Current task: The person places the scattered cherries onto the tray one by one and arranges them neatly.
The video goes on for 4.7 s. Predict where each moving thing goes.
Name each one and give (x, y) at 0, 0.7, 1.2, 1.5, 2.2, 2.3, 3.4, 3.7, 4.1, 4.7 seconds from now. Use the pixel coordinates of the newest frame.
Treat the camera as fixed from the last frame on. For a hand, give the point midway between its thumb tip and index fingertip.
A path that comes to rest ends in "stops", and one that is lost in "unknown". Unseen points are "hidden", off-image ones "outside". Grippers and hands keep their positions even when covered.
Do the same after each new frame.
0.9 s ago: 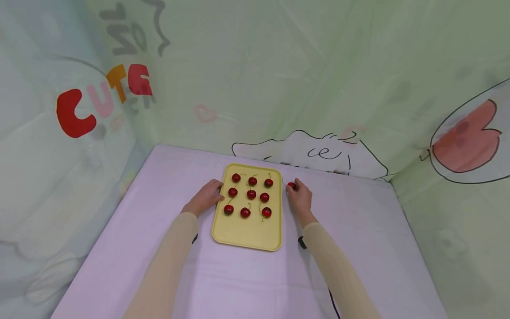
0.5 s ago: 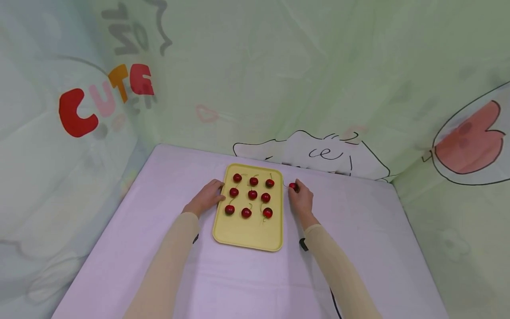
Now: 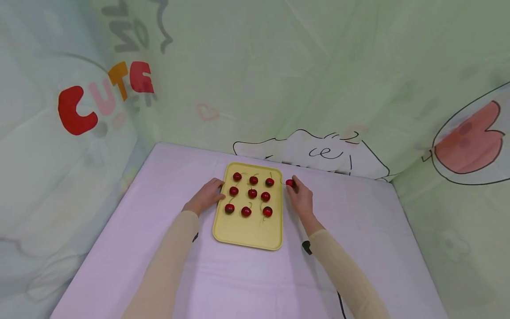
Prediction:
red cherry: (290, 183) (267, 191) (248, 204) (239, 212) (231, 221) stops
right hand: (302, 180) (278, 188) (258, 202) (250, 210) (241, 218) (241, 218) (236, 224) (236, 223) (237, 222) (242, 220)

